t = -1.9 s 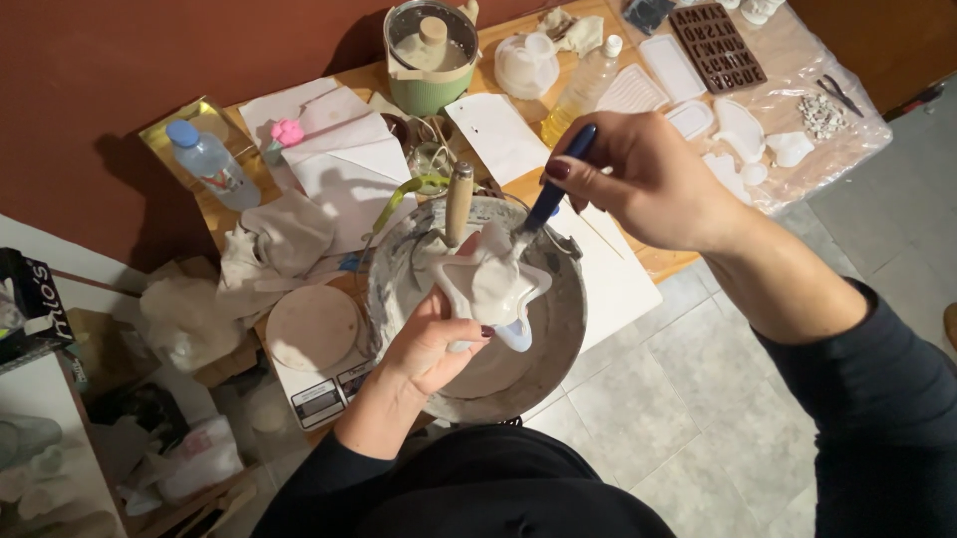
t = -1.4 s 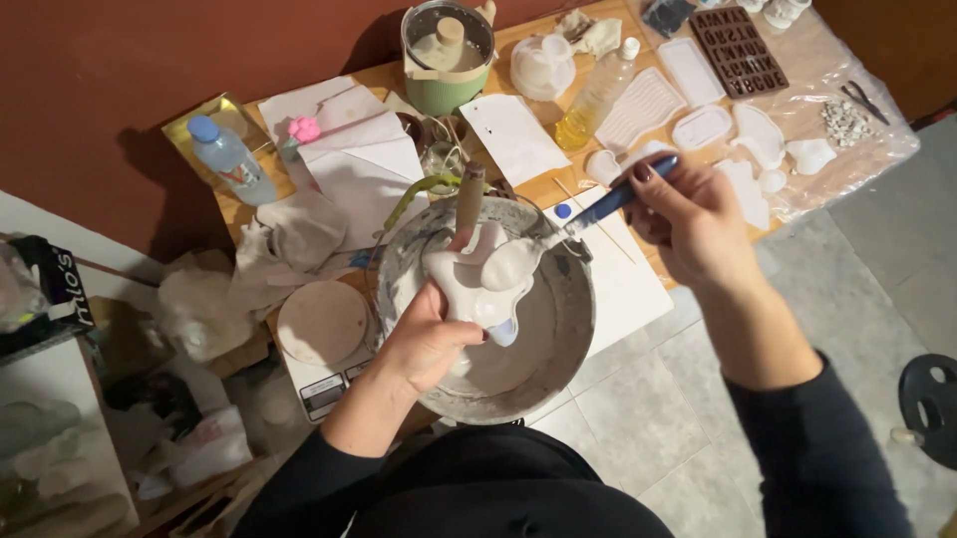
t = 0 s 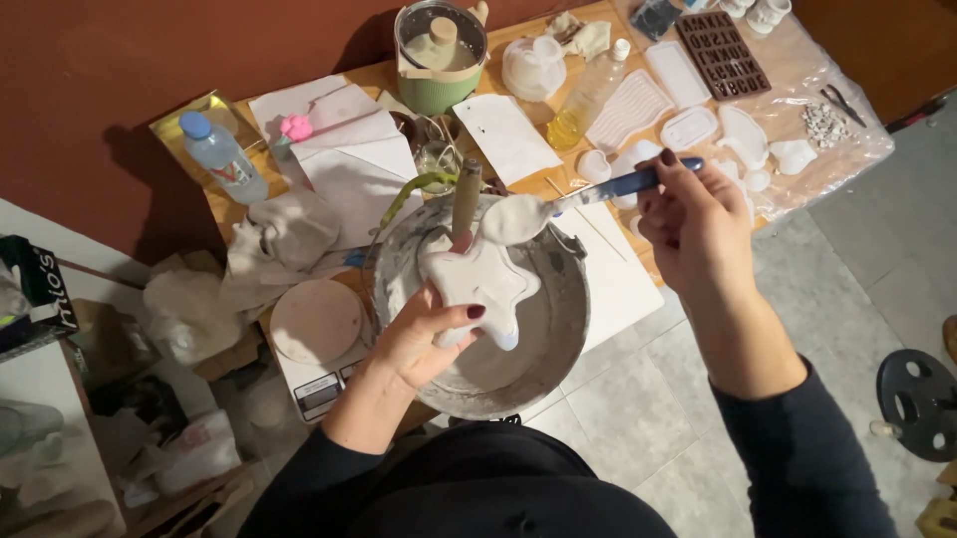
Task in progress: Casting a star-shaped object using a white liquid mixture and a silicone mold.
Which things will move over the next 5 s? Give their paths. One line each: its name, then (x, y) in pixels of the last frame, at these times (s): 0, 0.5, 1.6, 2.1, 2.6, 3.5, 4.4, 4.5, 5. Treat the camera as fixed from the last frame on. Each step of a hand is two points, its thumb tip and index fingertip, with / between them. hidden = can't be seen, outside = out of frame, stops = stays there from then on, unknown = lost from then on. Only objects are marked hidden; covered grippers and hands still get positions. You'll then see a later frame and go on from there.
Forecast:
star-shaped silicone mold: (480, 284) (435, 281) (546, 286) (565, 288) (565, 284) (519, 277) stops
blue-handled spoon: (586, 196) (542, 287) hidden hidden hidden hidden hidden hidden hidden
left hand: (474, 318)/(473, 236) (385, 270)/(429, 249) (475, 265)/(481, 230) (265, 250)/(227, 244) (253, 272)/(245, 254) (445, 255)/(513, 241) (441, 260)/(507, 244) (442, 254)/(510, 239) (436, 253)/(502, 234)
right hand: (667, 163)/(656, 175) (566, 282)/(561, 280) (616, 273)/(543, 251) (638, 271)/(561, 239) (650, 270)/(566, 238) (626, 250)/(543, 229) (547, 319)/(563, 294) (541, 327)/(572, 289) (592, 334)/(642, 265)

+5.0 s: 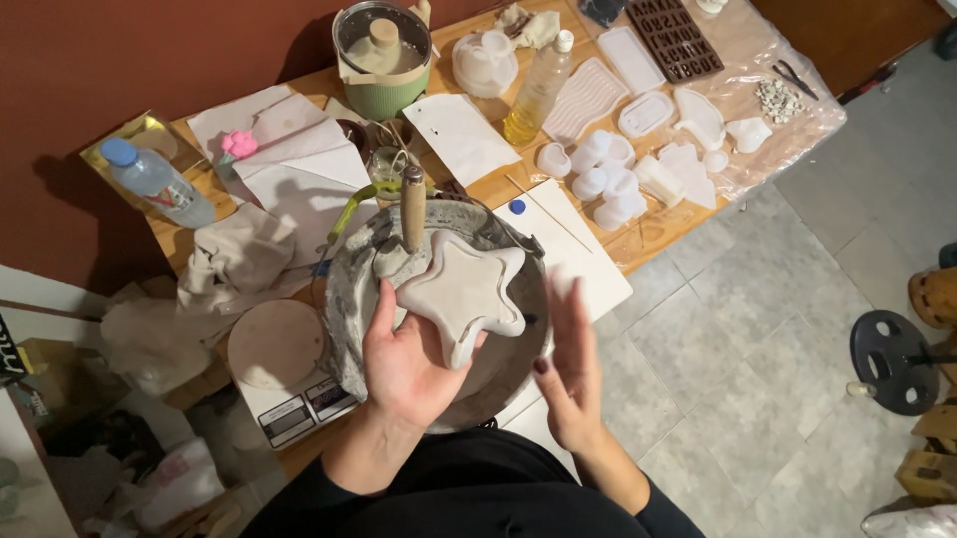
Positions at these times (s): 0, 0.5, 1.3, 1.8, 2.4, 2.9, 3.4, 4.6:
star-shaped silicone mold: (464, 293) (465, 292) (448, 298) (453, 296) (441, 302) (420, 296) (446, 287) (342, 300)
left hand: (380, 278)/(448, 254) (385, 280)/(451, 259) (368, 290)/(446, 261) (373, 296)/(442, 267) (361, 300)/(428, 266) (335, 295)/(404, 257) (369, 289)/(433, 253) (245, 321)/(315, 263)
right hand: (542, 354)/(591, 278) (507, 369)/(509, 340) (435, 387)/(516, 273) (443, 355)/(529, 234) (465, 286)/(532, 178) (548, 297)/(614, 239) (464, 352)/(555, 260) (557, 285)/(603, 230)

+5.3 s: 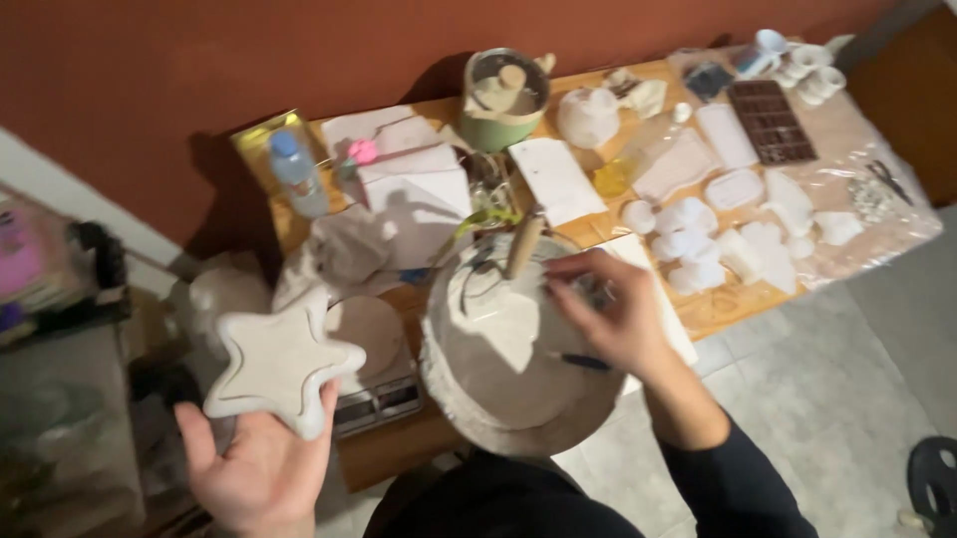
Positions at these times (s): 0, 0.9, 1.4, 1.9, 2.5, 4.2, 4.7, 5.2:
star-shaped silicone mold: (281, 362) hidden hidden hidden (550, 359) outside hidden hidden
small stained beige rag: (637, 93) (637, 93) outside (939, 78) hidden hidden hidden hidden
right hand: (563, 286)/(562, 266) (622, 121)/(646, 92) outside outside (602, 292)/(600, 286) outside unknown

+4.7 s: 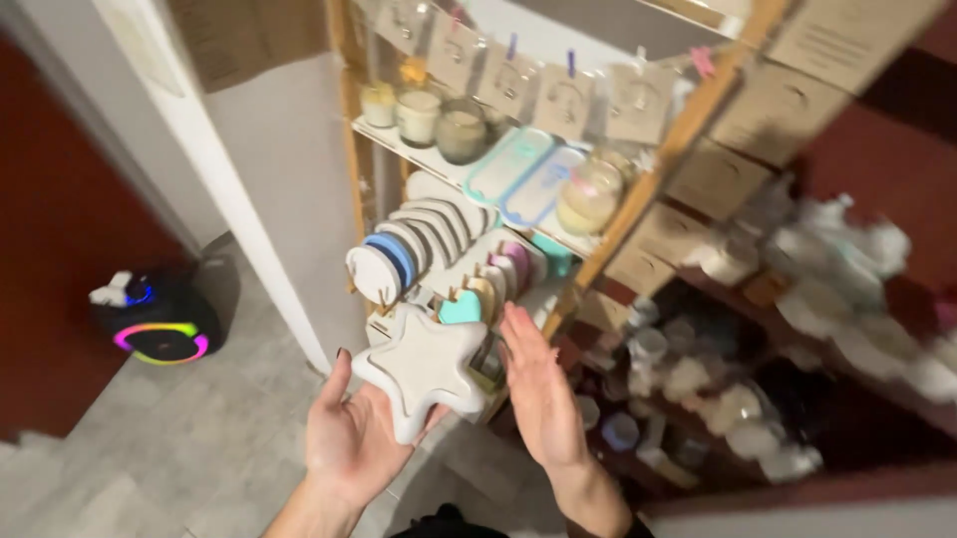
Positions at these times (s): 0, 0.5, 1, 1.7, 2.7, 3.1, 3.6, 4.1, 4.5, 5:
star-shaped silicone mold: (423, 368) (416, 333) (476, 324) outside outside outside outside (472, 440) (390, 404) (331, 412)
left hand: (340, 356)/(414, 335) (331, 325)/(405, 305) (407, 292)/(478, 288) (525, 455)/(601, 521) outside outside outside (400, 414)/(466, 383) (300, 407)/(360, 350) (245, 431)/(293, 356)
right hand: (556, 358)/(509, 317) (542, 297)/(467, 277) (600, 326)/(542, 283) outside outside outside outside (484, 518)/(520, 482) (443, 460)/(451, 430) (401, 456)/(431, 425)

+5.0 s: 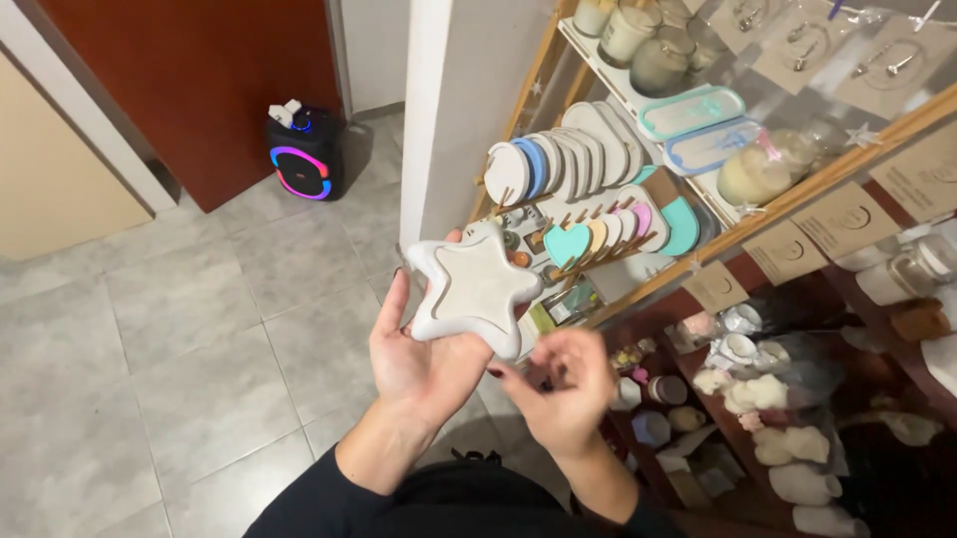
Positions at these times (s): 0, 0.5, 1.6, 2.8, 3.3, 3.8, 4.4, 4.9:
star-shaped silicone mold: (471, 288) (492, 277) (508, 283) (492, 279) (510, 249) (542, 276) outside hidden
left hand: (404, 272)/(461, 228) (426, 271)/(478, 226) (437, 270)/(491, 227) (427, 265)/(485, 226) (445, 238)/(503, 203) (478, 253)/(543, 231) outside unknown
right hand: (506, 360)/(542, 346) (517, 337)/(542, 320) (557, 349)/(557, 332) (807, 159)/(837, 115) unknown

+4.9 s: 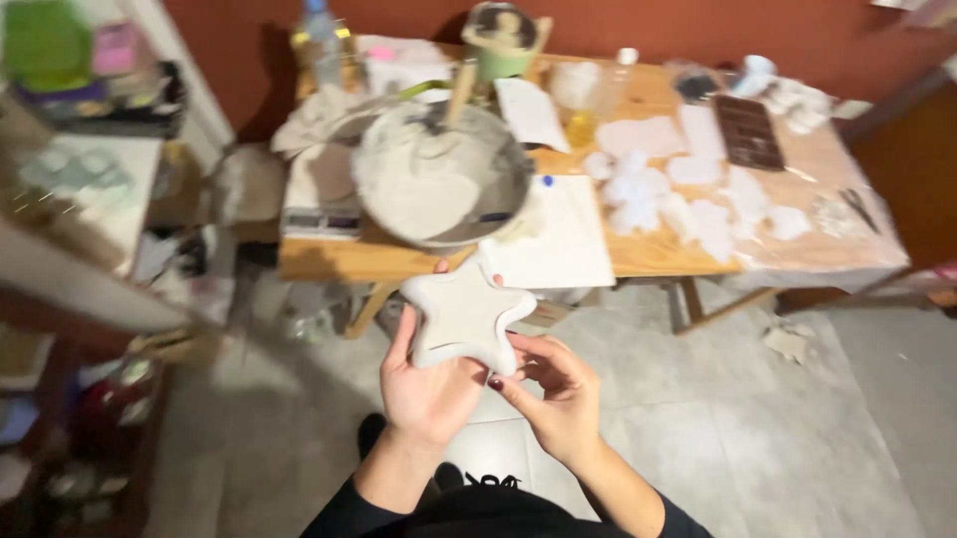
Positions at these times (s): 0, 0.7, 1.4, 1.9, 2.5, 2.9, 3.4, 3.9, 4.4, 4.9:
star-shaped silicone mold: (465, 314) (592, 213) (591, 178) (599, 191) (569, 276) (550, 268) stops
left hand: (399, 303)/(445, 259) (550, 165)/(599, 171) (550, 132)/(599, 132) (559, 150)/(601, 148) (543, 245)/(566, 249) (527, 242)/(527, 229) (520, 269)/(522, 254) (517, 280)/(518, 267) (522, 316)/(527, 309) (512, 341)/(515, 337)
right hand: (496, 381)/(505, 340) (691, 229)/(691, 194) (736, 138)/(669, 120) (695, 172)/(667, 167) (627, 268)/(604, 269) (617, 297)/(606, 306) (613, 295)/(588, 302) (611, 296)/(585, 300) stops

